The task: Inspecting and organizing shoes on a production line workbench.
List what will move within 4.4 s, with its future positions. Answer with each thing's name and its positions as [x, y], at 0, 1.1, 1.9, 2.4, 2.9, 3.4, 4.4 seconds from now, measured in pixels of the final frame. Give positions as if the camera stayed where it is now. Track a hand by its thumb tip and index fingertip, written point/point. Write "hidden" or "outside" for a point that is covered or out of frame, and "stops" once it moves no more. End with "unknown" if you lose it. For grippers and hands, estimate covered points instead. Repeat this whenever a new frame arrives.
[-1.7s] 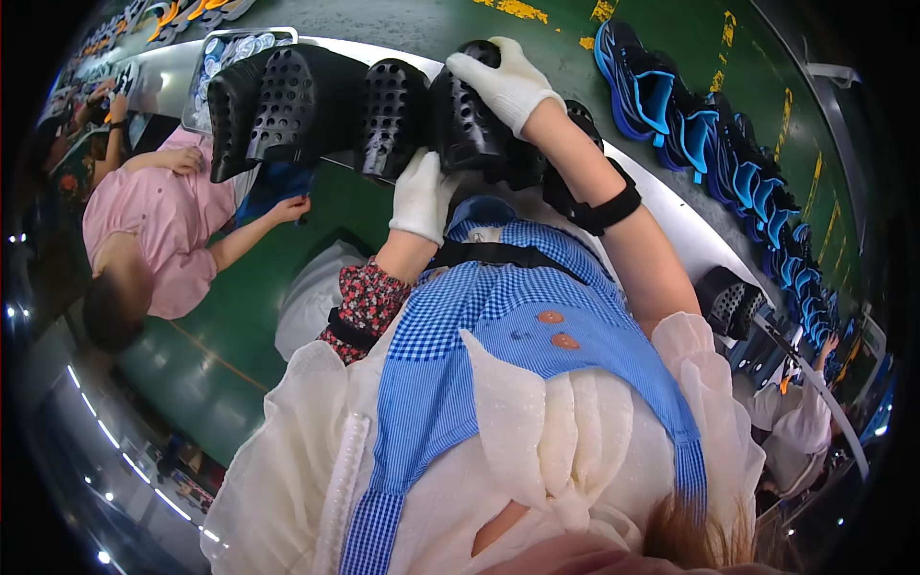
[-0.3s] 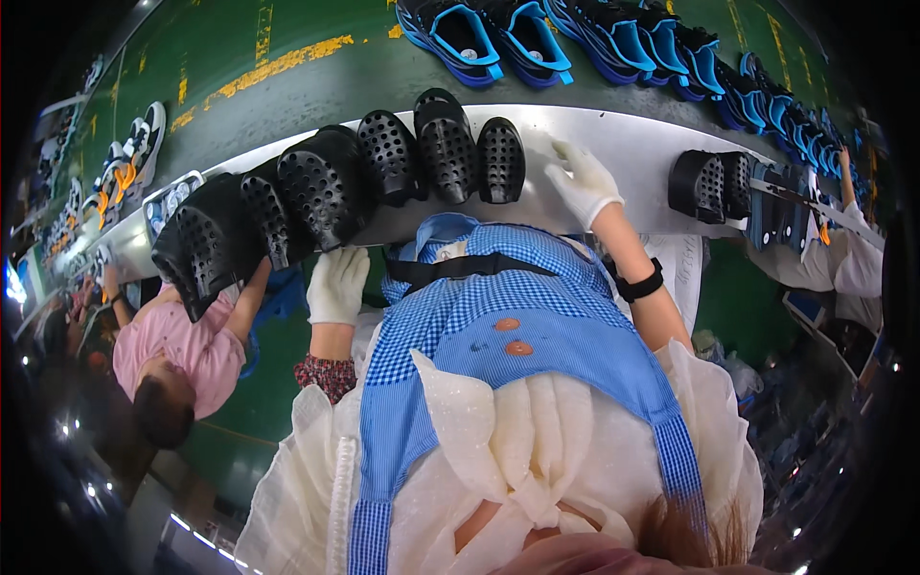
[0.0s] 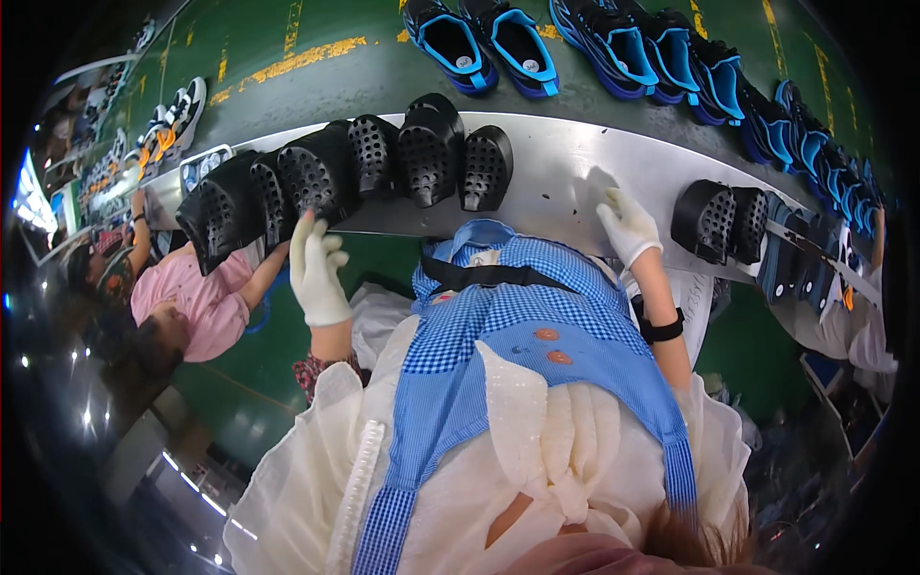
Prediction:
black and blue sneaker: [450, 46] [530, 18] [553, 20] [527, 9] [514, 11] [515, 26] [505, 22]
black perforated shoe insert: hidden [709, 228] [629, 136] [560, 89] hidden hidden hidden
left hand: [311, 234]/[308, 213] [583, 32]/[553, 39] [651, 78]/[655, 90] [549, 23]/[546, 40] [557, 86]/[555, 56] [564, 90]/[563, 86] [540, 62]/[545, 31]
right hand: [601, 207]/[607, 192] [709, 275]/[721, 255] [655, 198]/[668, 157] [562, 93]/[592, 105] [539, 32]/[559, 32] [522, 36]/[533, 35] [749, 262]/[756, 248]

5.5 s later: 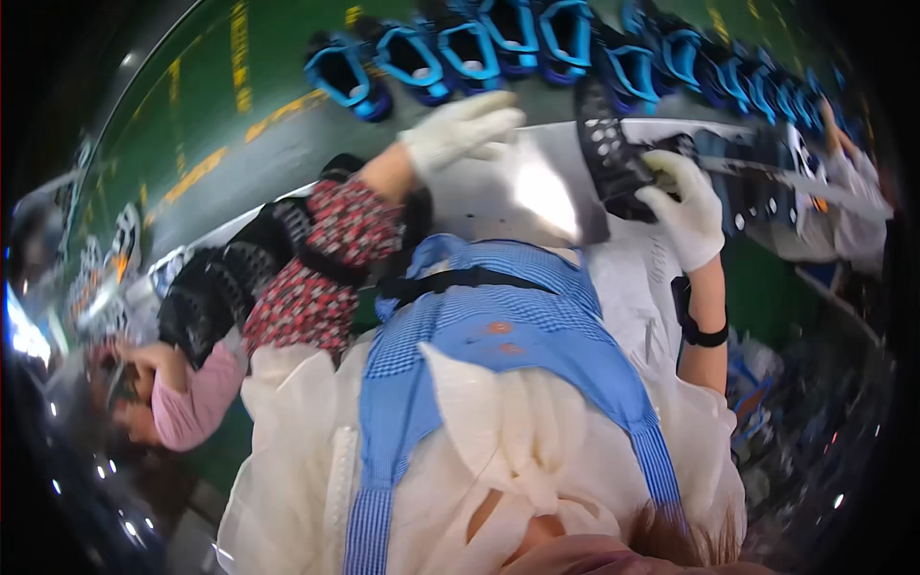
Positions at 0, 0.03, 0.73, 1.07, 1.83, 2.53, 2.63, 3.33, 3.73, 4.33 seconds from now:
black and blue sneaker: [410, 60] [410, 60] [410, 60] [382, 55] [369, 68] [374, 62] [366, 68] [346, 59] [309, 85] [309, 85]
black perforated shoe insert: [609, 148] [588, 147] [438, 94] [404, 62] hidden hidden hidden hidden hidden hidden
black perforated shoe insert: hidden hidden hidden hidden hidden hidden hidden [652, 182] [649, 186] [481, 131]
left hand: [490, 117]/[489, 101] [507, 111]/[515, 110] [438, 90]/[446, 87] [425, 111]/[414, 89] [438, 96]/[436, 87] [429, 99]/[429, 93] [421, 104]/[419, 96] [394, 110]/[396, 76] [450, 142]/[455, 110] [468, 67]/[493, 70]
right hand: [647, 191]/[653, 159] [628, 188]/[632, 154] [450, 108]/[490, 105] [415, 60]/[445, 57] [382, 73]/[393, 70] [355, 42]/[375, 47] [369, 63]/[377, 63] [673, 229]/[679, 209] [664, 233]/[667, 216] [538, 179]/[535, 139]

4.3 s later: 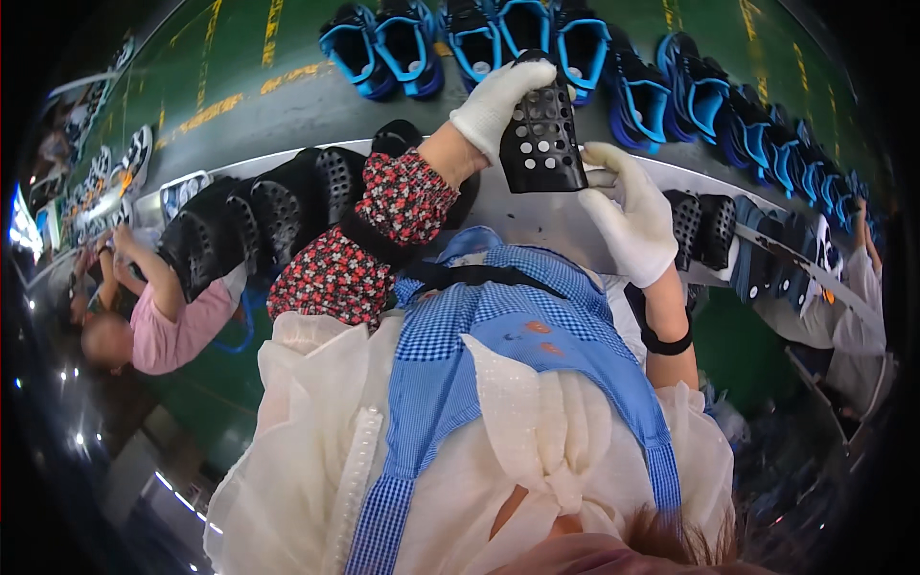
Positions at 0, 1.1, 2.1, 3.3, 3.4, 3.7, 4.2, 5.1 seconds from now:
black and blue sneaker: [473, 42] [468, 67] [449, 49] [418, 37] [419, 35] [400, 48] stops
black and blue sneaker: [525, 26] [525, 26] [525, 26] [525, 26] [525, 26] [525, 26] [525, 26] [453, 33]
black perforated shoe insert: [540, 134] [465, 49] hidden hidden hidden hidden hidden hidden
black perforated shoe insert: hidden hidden hidden [700, 219] [699, 217] [717, 201] [510, 92] [503, 42]
left hand: [546, 71]/[565, 81] [445, 13]/[440, 15] [479, 105]/[472, 98] [454, 81]/[457, 59] [461, 84]/[464, 63] [511, 105]/[511, 88] [523, 68]/[536, 73] [459, 59]/[454, 44]
right hand: [584, 193]/[589, 155] [470, 52]/[506, 60] [456, 58]/[467, 56] [706, 255]/[714, 240] [706, 252]/[713, 238] [721, 241]/[731, 222] [543, 121]/[543, 102] [505, 61]/[534, 71]

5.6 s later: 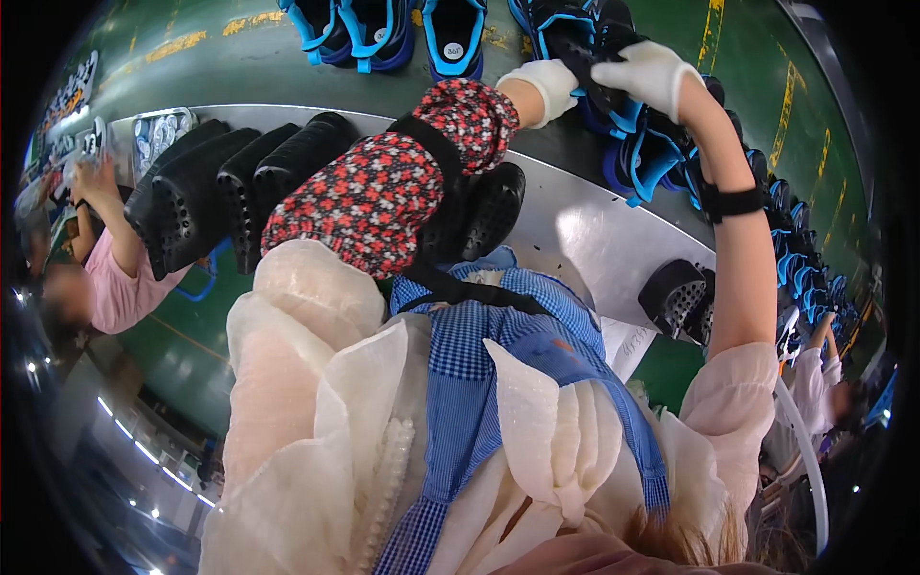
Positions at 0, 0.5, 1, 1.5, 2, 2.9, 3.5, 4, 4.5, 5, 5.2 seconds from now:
black and blue sneaker: [561, 36] [541, 22] [531, 26] [516, 2] [467, 22] stops
black and blue sneaker: [651, 117] [651, 117] [651, 117] [651, 117] [603, 88] [622, 79] [594, 56] [569, 41] [556, 39] [551, 41] [567, 51]
black perforated shoe insert: hidden hidden hidden [683, 299] [675, 286] [608, 169] [604, 114] hidden hidden hidden hidden
black perforated shoe insert: hidden hidden hidden hidden hidden hidden hidden hidden hidden [728, 325] [714, 309]
left hand: [571, 100]/[570, 83] [556, 97]/[558, 94] [550, 89]/[546, 76] [528, 76]/[537, 43] [584, 158]/[563, 98] [650, 101]/[662, 126] [586, 70]/[572, 82] [573, 126]/[573, 104] [566, 101]/[563, 88] [516, 92]/[525, 59] [512, 89]/[533, 54]
right hand: [599, 68]/[620, 75] [532, 38]/[551, 42] [537, 43]/[543, 37] [695, 324]/[702, 314] [661, 322]/[677, 313] [629, 242]/[652, 208] [612, 140]/[637, 146] [566, 51]/[583, 56] [548, 37]/[563, 33] [707, 262]/[710, 247] [707, 329]/[718, 321]

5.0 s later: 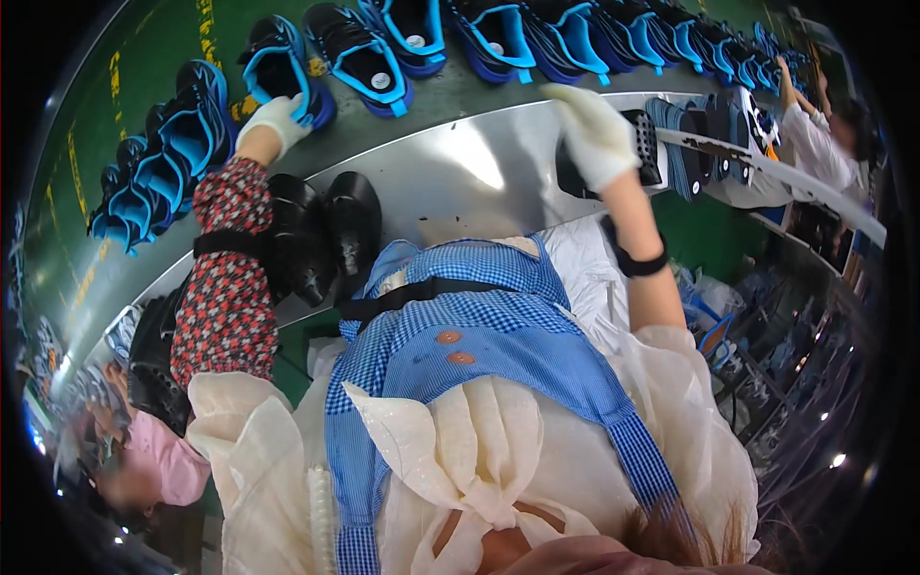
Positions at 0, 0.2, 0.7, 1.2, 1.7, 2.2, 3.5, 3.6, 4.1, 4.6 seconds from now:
black and blue sneaker: [283, 75] [280, 75] [219, 119] stops
black and blue sneaker: [359, 60] [359, 60] [359, 60] [359, 60] [342, 91] [359, 84] [291, 73] [277, 79] [270, 83] [270, 83]
black perforated shoe insert: [643, 144] [636, 145] [657, 145] [416, 138] [377, 90] [338, 73] hidden hidden hidden hidden
black perforated shoe insert: hidden hidden hidden hidden hidden hidden [604, 152] [604, 152] [600, 153] [531, 163]
left hand: [308, 127]/[300, 97] [292, 131]/[290, 92] [370, 121]/[362, 95] [428, 98]/[445, 97] [346, 65]/[323, 40] [328, 37]/[322, 44] [318, 127]/[311, 101] [289, 133]/[288, 100] [369, 99]/[370, 58] [520, 100]/[512, 97]
right hand: [560, 106]/[552, 91] [650, 169]/[655, 153] [657, 185]/[671, 170] [471, 165]/[470, 119] [418, 103]/[452, 101] [367, 69]/[407, 75] [358, 94]/[365, 85] [475, 96]/[474, 86] [610, 193]/[618, 174] [572, 195]/[578, 166]

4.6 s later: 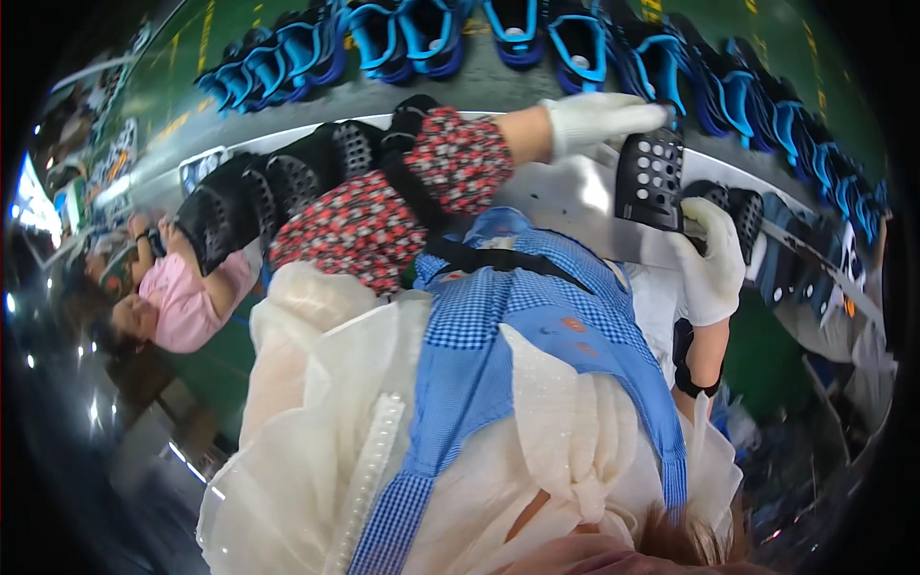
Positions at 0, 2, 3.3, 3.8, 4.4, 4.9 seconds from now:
black and blue sneaker: [515, 29] [501, 31] [524, 34] [463, 36] stops
black and blue sneaker: [578, 50] [578, 50] [578, 50] [578, 50] [523, 36] [521, 34]
black perforated shoe insert: [743, 218] hidden [754, 233] [583, 97] [540, 61] hidden
left hand: [659, 120]/[652, 123] [475, 65]/[478, 56] [554, 100]/[562, 81] [593, 74]/[606, 91] [529, 99]/[525, 78] [535, 86]/[525, 77]
right hand: [672, 232]/[688, 206] [452, 8]/[465, 15] [750, 271]/[761, 253] [618, 144]/[622, 110] [550, 69]/[581, 84] [507, 35]/[533, 36]

